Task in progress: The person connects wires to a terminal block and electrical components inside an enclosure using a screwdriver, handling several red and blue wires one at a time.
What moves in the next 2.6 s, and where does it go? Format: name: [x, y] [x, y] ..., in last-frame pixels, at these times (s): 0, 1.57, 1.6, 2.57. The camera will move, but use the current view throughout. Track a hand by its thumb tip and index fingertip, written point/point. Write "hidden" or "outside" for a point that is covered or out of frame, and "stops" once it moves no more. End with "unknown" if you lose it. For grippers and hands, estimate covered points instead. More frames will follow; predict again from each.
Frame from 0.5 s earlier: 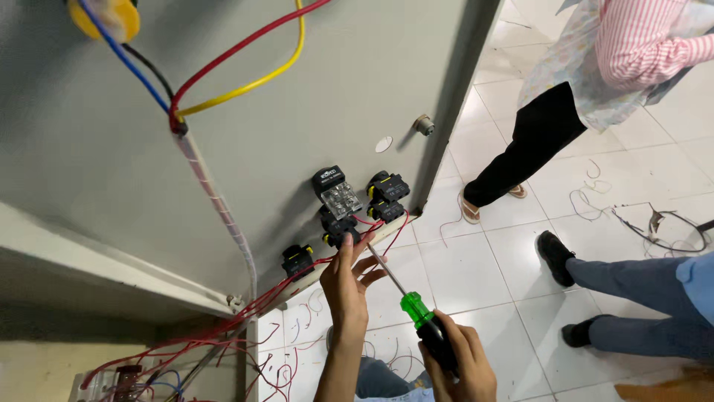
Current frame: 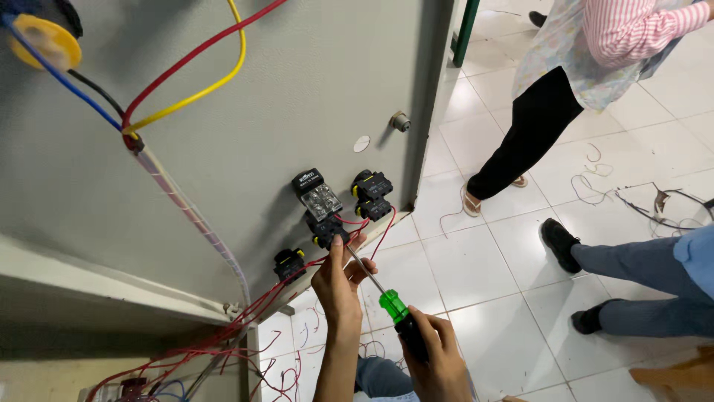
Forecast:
right hand: [403, 339]/[413, 308] [417, 327]/[405, 306] [417, 324]/[405, 302] unknown

